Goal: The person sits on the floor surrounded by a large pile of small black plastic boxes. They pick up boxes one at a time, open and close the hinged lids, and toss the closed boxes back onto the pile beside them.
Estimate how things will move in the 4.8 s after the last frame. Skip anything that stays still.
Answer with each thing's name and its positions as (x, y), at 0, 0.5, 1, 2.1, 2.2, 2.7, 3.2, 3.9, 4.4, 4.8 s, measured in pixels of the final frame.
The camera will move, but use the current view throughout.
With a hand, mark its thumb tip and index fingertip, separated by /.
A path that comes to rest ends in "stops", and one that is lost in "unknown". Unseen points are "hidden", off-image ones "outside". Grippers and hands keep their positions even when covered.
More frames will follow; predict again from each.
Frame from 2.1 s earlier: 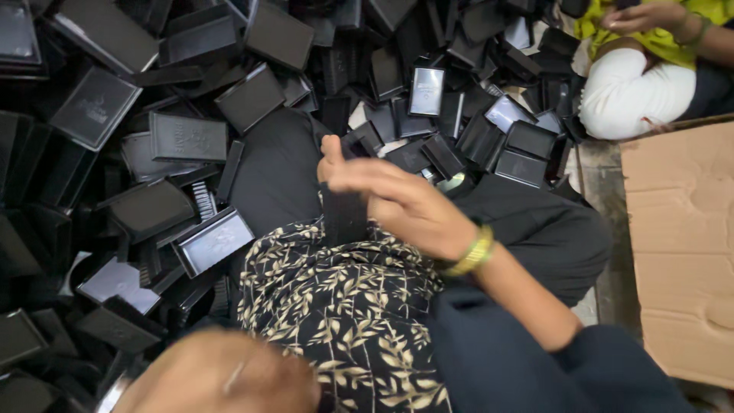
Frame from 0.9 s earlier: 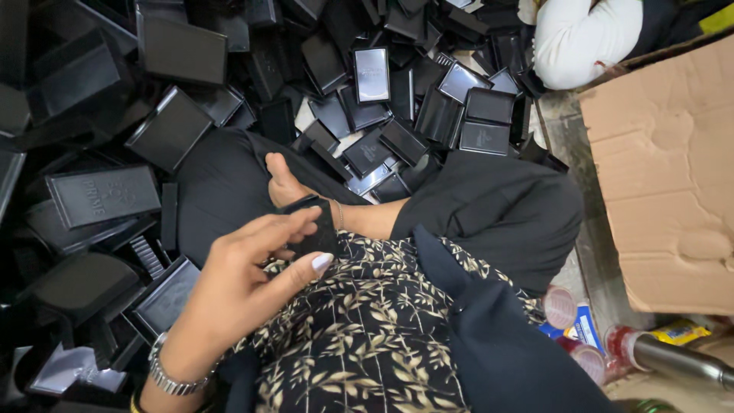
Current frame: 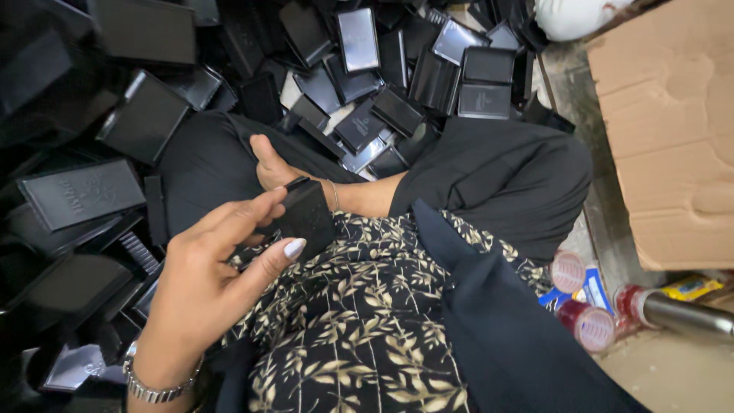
black plastic box: (303, 218) (302, 219) (302, 219) (302, 219) (302, 219) (302, 219) (302, 219) (307, 205) (322, 130) (360, 134)
red plastic jar with pink lid: (567, 272) (567, 272) (555, 269) (542, 280) (541, 278) (542, 275) hidden hidden hidden hidden
left hand: (292, 246)/(280, 194) (266, 247)/(253, 192) (248, 250)/(229, 196) (268, 244)/(250, 199) (276, 242)/(256, 201) (296, 229)/(280, 188) (263, 224)/(237, 175) (310, 203)/(278, 165) (314, 131)/(286, 93) (337, 135)/(325, 88)
right hand: (278, 197)/(266, 158) (282, 204)/(269, 162) (549, 288)/(567, 265) (529, 277)/(532, 288) (526, 274)/(527, 282) (520, 281)/(512, 276) (282, 145)/(266, 164) (404, 192)/(400, 191) (324, 187)/(330, 81) (384, 165)/(369, 114)

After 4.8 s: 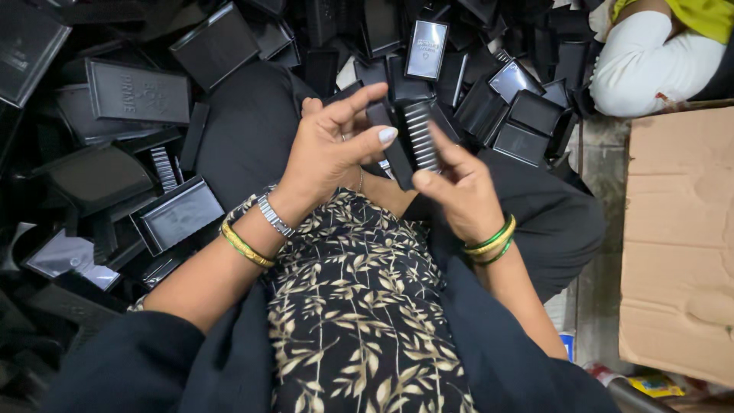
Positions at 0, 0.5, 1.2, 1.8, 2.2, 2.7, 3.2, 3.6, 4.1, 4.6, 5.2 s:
black plastic box: (407, 138) (395, 160) hidden hidden hidden hidden hidden hidden hidden hidden hidden
black plastic box: hidden hidden hidden (360, 132) (362, 137) (365, 125) (368, 129) (380, 147) outside hidden hidden
black plastic box: hidden hidden hidden hidden hidden hidden hidden hidden hidden (410, 86) (390, 129)
left hand: (386, 132)/(388, 85) (368, 141)/(373, 113) (352, 112)/(358, 99) (327, 123)/(359, 110) (308, 120)/(349, 101) (344, 105)/(360, 85) (358, 123)/(357, 91) (355, 134)/(364, 115) (379, 127)/(374, 102) (381, 128)/(372, 101) (394, 143)/(394, 127)
right hand: (421, 174)/(419, 123) (388, 196)/(393, 139) (586, 134)/(572, 129) (374, 119)/(370, 120) (362, 70)/(377, 61) (425, 137)/(428, 115) (388, 159)/(384, 123) (384, 177)/(384, 138) outside/(711, 168) (395, 107)/(417, 88) (395, 69)/(392, 71)

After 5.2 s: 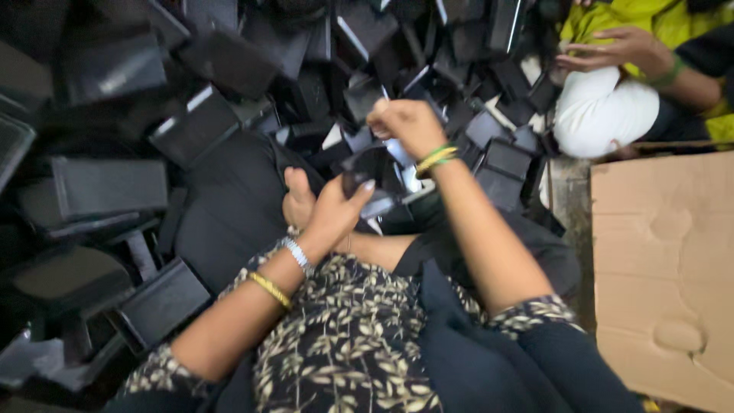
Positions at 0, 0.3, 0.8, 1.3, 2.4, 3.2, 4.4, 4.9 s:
black plastic box: (369, 174) (348, 173) (338, 167) (338, 168) (351, 166) (371, 202) hidden hidden
black plastic box lid: hidden (359, 129) (389, 148) (365, 180) hidden hidden hidden hidden
left hand: (374, 188)/(373, 172) (359, 192)/(346, 153) (316, 154)/(328, 144) (310, 149)/(326, 134) (336, 165)/(332, 132) (339, 176)/(357, 174) (330, 161)/(324, 132) (334, 162)/(329, 138)
right hand: (371, 120)/(368, 120) (357, 130)/(356, 112) (425, 151)/(429, 133) (378, 180)/(374, 154) (373, 189)/(370, 154) (387, 209)/(381, 203) (498, 310)/(499, 297) (420, 143)/(447, 122)

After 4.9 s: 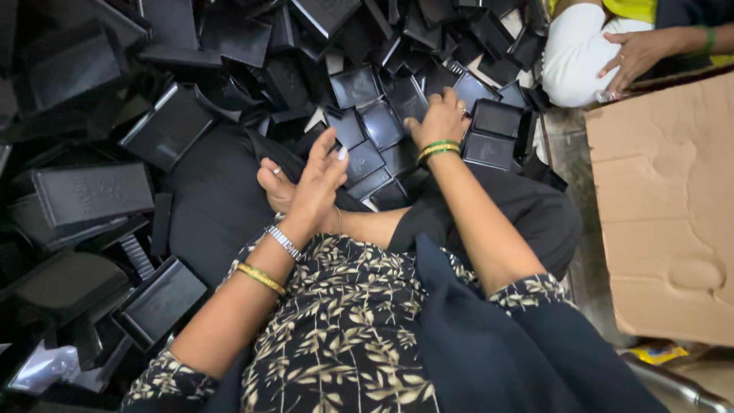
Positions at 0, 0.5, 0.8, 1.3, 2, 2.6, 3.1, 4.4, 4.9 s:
black plastic box: (436, 83) (325, 159) (330, 163) (332, 166) (349, 154) (673, 95) hidden hidden hidden
black plastic box lid: hidden hidden (375, 102) (359, 167) hidden hidden hidden hidden hidden
left hand: (321, 147)/(314, 125) (290, 159)/(329, 142) (313, 151)/(338, 147) (310, 143)/(331, 129) (345, 158)/(334, 121) (339, 162)/(337, 135) (321, 144)/(318, 122) (310, 143)/(329, 124) (306, 135)/(332, 123)
right hand: (407, 118)/(432, 92) (349, 119)/(351, 110) (357, 131)/(359, 123) (370, 151)/(372, 140) (354, 179)/(355, 145) (646, 129)/(630, 123) (427, 104)/(439, 81) (371, 97)/(372, 31) (361, 195)/(348, 143)

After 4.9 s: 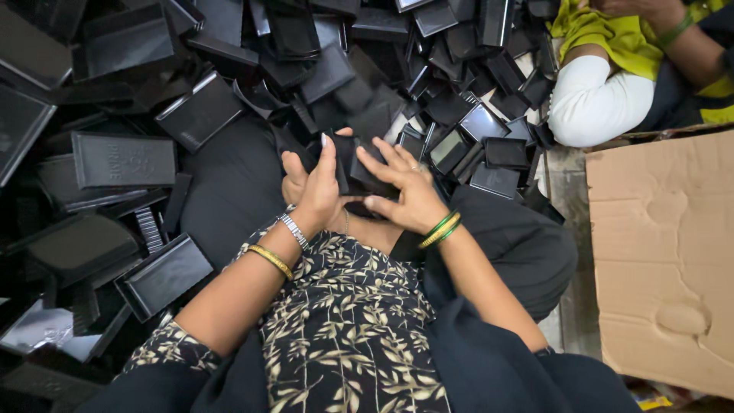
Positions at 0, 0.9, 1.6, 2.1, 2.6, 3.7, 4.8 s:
black plastic box: (361, 166) (386, 162) hidden hidden hidden hidden hidden
black plastic box: hidden hidden (377, 140) (372, 138) (376, 127) (370, 157) (380, 160)
left hand: (324, 142)/(349, 134) (355, 158)/(363, 139) (340, 149)/(351, 135) (338, 153)/(349, 138) (315, 152)/(335, 136) (365, 159)/(361, 152) (377, 171)/(357, 121)
right hand: (369, 205)/(364, 153) (385, 185)/(386, 161) (715, 158)/(698, 134) (376, 145)/(392, 99) (398, 136)/(409, 117) (379, 166)/(379, 145) (404, 157)/(395, 143)

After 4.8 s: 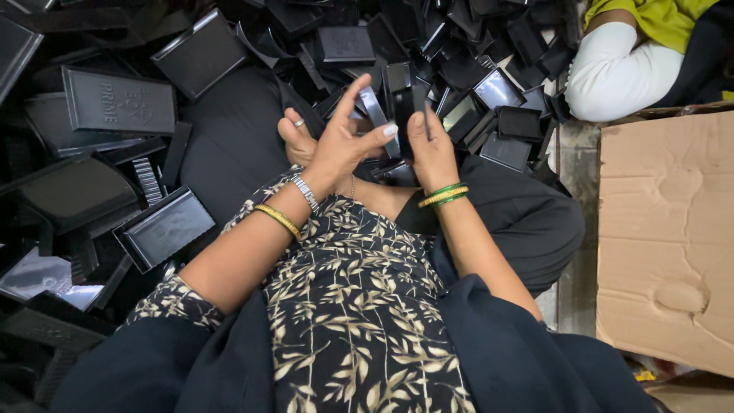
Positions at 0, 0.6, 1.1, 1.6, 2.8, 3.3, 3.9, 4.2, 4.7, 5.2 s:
black plastic box: (392, 119) (383, 118) (651, 97) hidden hidden hidden hidden hidden hidden hidden
black plastic box: hidden (400, 89) (400, 89) (399, 83) (374, 118) (385, 118) (400, 149) hidden hidden hidden
left hand: (387, 133)/(367, 79) (378, 125)/(366, 87) (354, 111)/(350, 94) (342, 111)/(313, 93) (370, 109)/(364, 76) (384, 116)/(376, 86) (378, 119)/(388, 122) (337, 105)/(358, 94) (290, 113)/(364, 96) (346, 104)/(363, 87)
right hand: (416, 120)/(406, 106) (384, 147)/(389, 106) (614, 130)/(604, 129) (391, 96)/(404, 92) (384, 150)/(398, 127) (393, 137)/(392, 103) (418, 161)/(412, 151) (718, 158)/(695, 140) (517, 281)/(520, 261) (530, 258)/(531, 255)

